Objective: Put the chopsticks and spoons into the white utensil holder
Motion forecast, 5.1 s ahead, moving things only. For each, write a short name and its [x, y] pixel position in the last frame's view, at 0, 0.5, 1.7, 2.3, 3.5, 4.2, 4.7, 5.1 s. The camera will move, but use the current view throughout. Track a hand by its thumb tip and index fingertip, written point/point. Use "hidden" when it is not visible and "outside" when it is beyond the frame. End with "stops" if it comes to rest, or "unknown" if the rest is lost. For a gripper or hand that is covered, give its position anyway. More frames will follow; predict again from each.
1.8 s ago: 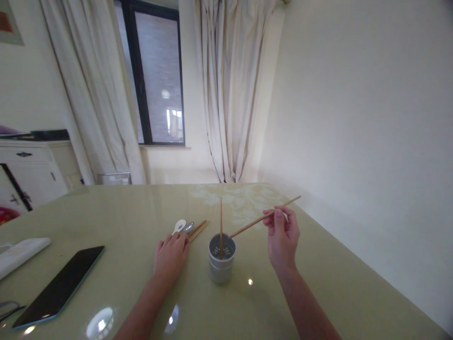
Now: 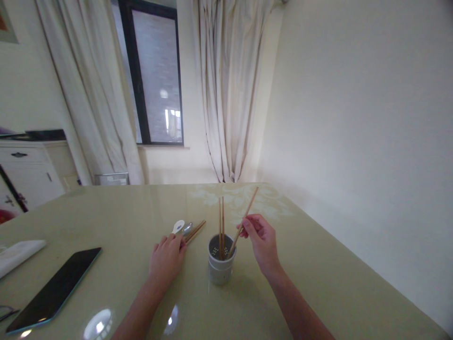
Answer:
wooden chopstick: [243, 222] [222, 228] hidden hidden hidden hidden hidden hidden
wooden chopstick: hidden [196, 235] [241, 223] [232, 227] hidden hidden hidden hidden
wooden chopstick: hidden hidden hidden hidden [210, 236] [265, 215] [227, 227] [227, 227]
wooden chopstick: hidden hidden hidden hidden [184, 240] [184, 240] [197, 243] [220, 230]
left hand: [182, 244]/[183, 247] [190, 239]/[192, 244] [218, 237]/[225, 230] [201, 229]/[208, 230] [204, 242]/[206, 246] [176, 241]/[175, 244] [189, 246]/[188, 250] [206, 242]/[209, 243]
right hand: [244, 219]/[243, 222] [231, 227]/[227, 232] [243, 217]/[237, 213] [234, 225]/[232, 218] [225, 229]/[220, 236] [279, 206]/[273, 205] [232, 223]/[226, 218] [227, 227]/[222, 232]

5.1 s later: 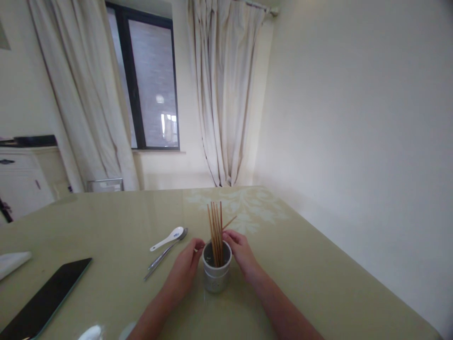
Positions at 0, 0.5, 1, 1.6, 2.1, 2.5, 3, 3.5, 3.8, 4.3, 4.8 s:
white ceramic spoon: [171, 237] [174, 235] [176, 226] [233, 229] [209, 256] stops
large metal spoon: [168, 248] [168, 248] [168, 248] [173, 242] [174, 240] [216, 244] [235, 236] [218, 243] stops
long thin metal spoon: [166, 254] [166, 254] [166, 254] [166, 254] [166, 254] [166, 254] [174, 243] [186, 230] [224, 250] [229, 243] [274, 212]
wooden chopstick: [214, 236] [267, 213] [225, 229] stops
left hand: [201, 249]/[204, 250] [166, 241]/[168, 238] [166, 234]/[168, 236] [180, 234]/[181, 230] [167, 242]/[168, 246] [209, 251]/[214, 251] [174, 243]/[169, 239] [181, 236]/[182, 237] [207, 263]/[215, 253] [218, 266]/[206, 232] [223, 277]/[220, 247]
right hand: [222, 233]/[218, 238] [275, 210]/[273, 210] [235, 224]/[230, 228] [248, 228]/[241, 225] [220, 247]/[216, 246] [228, 241]/[223, 239] [247, 224]/[242, 230] [236, 236]/[233, 235] [237, 244]/[228, 246] [237, 230]/[234, 228] [215, 265]/[221, 235]

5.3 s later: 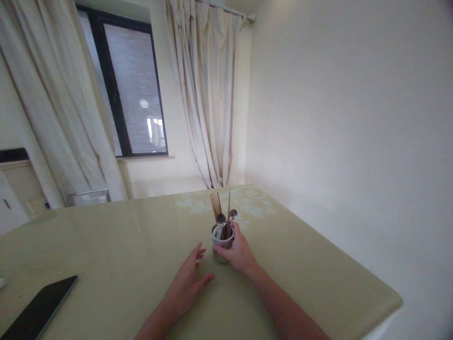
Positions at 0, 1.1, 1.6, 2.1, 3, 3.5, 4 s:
white utensil holder: [223, 245] [251, 223] [251, 223] [251, 223] [252, 225] [234, 241] [201, 273]
left hand: [209, 272]/[202, 243] [207, 281]/[201, 296] [205, 282]/[204, 297] [206, 281]/[206, 294] [200, 254]/[191, 270] [196, 245]/[199, 236] [193, 242]/[195, 237]
right hand: [215, 248]/[224, 225] [195, 275]/[194, 270] [195, 281]/[194, 273] [196, 279]/[197, 275] [244, 220]/[255, 210] unknown

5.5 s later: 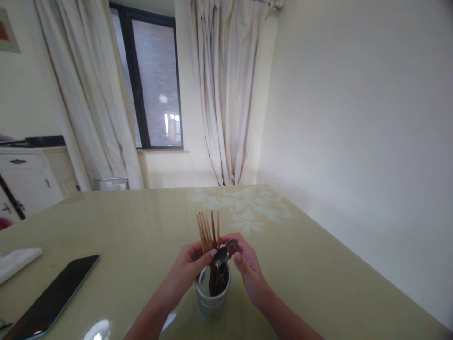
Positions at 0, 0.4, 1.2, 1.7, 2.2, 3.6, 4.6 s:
large metal spoon: [219, 263] [219, 263] [215, 259] [212, 257] [212, 257] [204, 255] [181, 243]
long thin metal spoon: [228, 255] [229, 257] [225, 252] [225, 251] [225, 251] [223, 249] [236, 247]
bundle of wooden chopsticks: [209, 246] [208, 247] [174, 229] [169, 254] [179, 261] [186, 257] [186, 257]
left hand: [221, 251]/[224, 249] [221, 253]/[223, 251] [179, 225]/[182, 226] [176, 233]/[173, 236] [182, 239]/[179, 230] [202, 237]/[202, 237] [185, 242]/[183, 243]
right hand: [236, 254]/[222, 243] [223, 259]/[219, 247] [216, 257]/[214, 258] [217, 257]/[218, 259] [216, 259]/[219, 259] [219, 250]/[217, 256] [247, 229]/[239, 231]

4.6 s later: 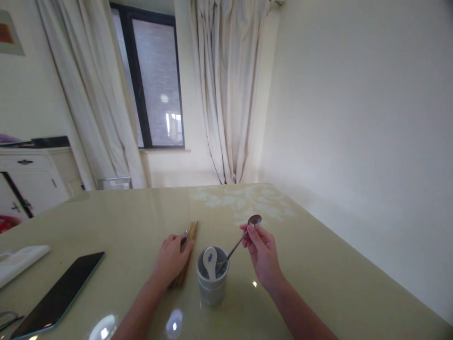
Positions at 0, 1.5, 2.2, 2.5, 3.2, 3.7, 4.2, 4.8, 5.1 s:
white utensil holder: [212, 278] [212, 278] [212, 278] [212, 278] [212, 278] [214, 277] [225, 249] [214, 241] [213, 240]
white ceramic spoon: [210, 262] [210, 262] [210, 264] [212, 263] [219, 228] [174, 230] [180, 239] [176, 239] [176, 239]
large metal spoon: [184, 240] [187, 253] stops
long thin metal spoon: [239, 244] [176, 229] [189, 237] [189, 239] [187, 245] [186, 251] stops
left hand: [188, 240]/[186, 241] [168, 235]/[178, 231] [193, 244]/[191, 237] [197, 251]/[198, 240] [207, 236]/[211, 227] [166, 233]/[169, 233] [174, 239]/[172, 239] [192, 235]/[193, 226] [216, 246]/[200, 227]
right hand: [249, 226]/[241, 228] [224, 247]/[213, 254] [219, 258]/[211, 255] [220, 266]/[211, 256] [233, 244]/[230, 223] [218, 308]/[216, 234] [216, 261]/[227, 228] [239, 229]/[237, 225] [248, 232]/[257, 246]

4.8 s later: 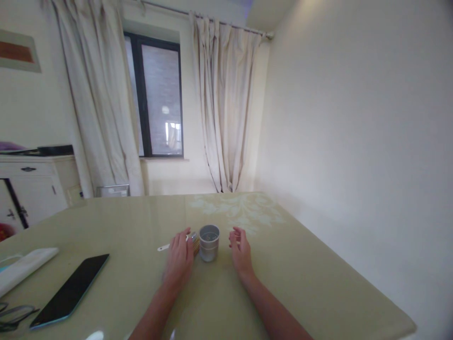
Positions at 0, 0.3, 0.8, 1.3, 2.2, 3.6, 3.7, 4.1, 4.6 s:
white utensil holder: [209, 244] [208, 243] [207, 242] [224, 268] stops
wooden chopstick: hidden hidden hidden hidden hidden [249, 238] [243, 238] [235, 239] [230, 239]
wooden chopstick: hidden hidden hidden hidden hidden hidden hidden [199, 252] [225, 243]
left hand: [189, 238]/[191, 230] [210, 248]/[196, 231] [212, 252]/[200, 236] [218, 293]/[220, 256] [193, 257]/[192, 259] [193, 247]/[195, 248] [192, 250]/[194, 251] [194, 253]/[195, 258] [213, 251]/[218, 252]
right hand: [231, 232]/[230, 230] [239, 235]/[248, 248] [248, 230]/[254, 244] [245, 232]/[252, 245] [240, 233]/[248, 246] [255, 229]/[250, 236] [244, 232]/[241, 239] [237, 233]/[230, 238] [229, 238]/[225, 244]

